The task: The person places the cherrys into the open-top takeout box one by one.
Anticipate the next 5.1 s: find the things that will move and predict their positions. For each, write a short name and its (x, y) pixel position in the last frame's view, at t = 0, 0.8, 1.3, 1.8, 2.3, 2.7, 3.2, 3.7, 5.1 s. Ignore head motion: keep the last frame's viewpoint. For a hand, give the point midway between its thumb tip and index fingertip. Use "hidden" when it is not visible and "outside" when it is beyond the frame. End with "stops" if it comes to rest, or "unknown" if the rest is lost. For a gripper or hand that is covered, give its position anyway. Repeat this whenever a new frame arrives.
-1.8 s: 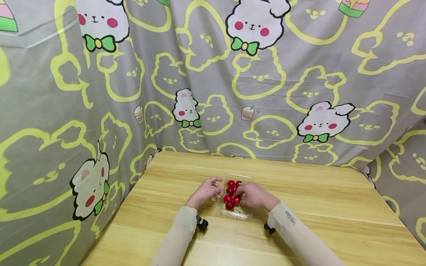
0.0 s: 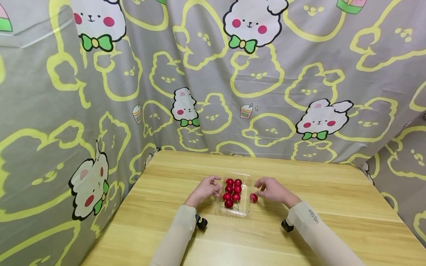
red cherry: (254, 197) (254, 197) (257, 194) (260, 187) (255, 185) (251, 185) (245, 190) (238, 198) (234, 203)
right hand: (257, 192) (252, 203) (257, 198) (260, 190) (253, 186) (249, 188) (242, 192) (237, 202) (235, 206)

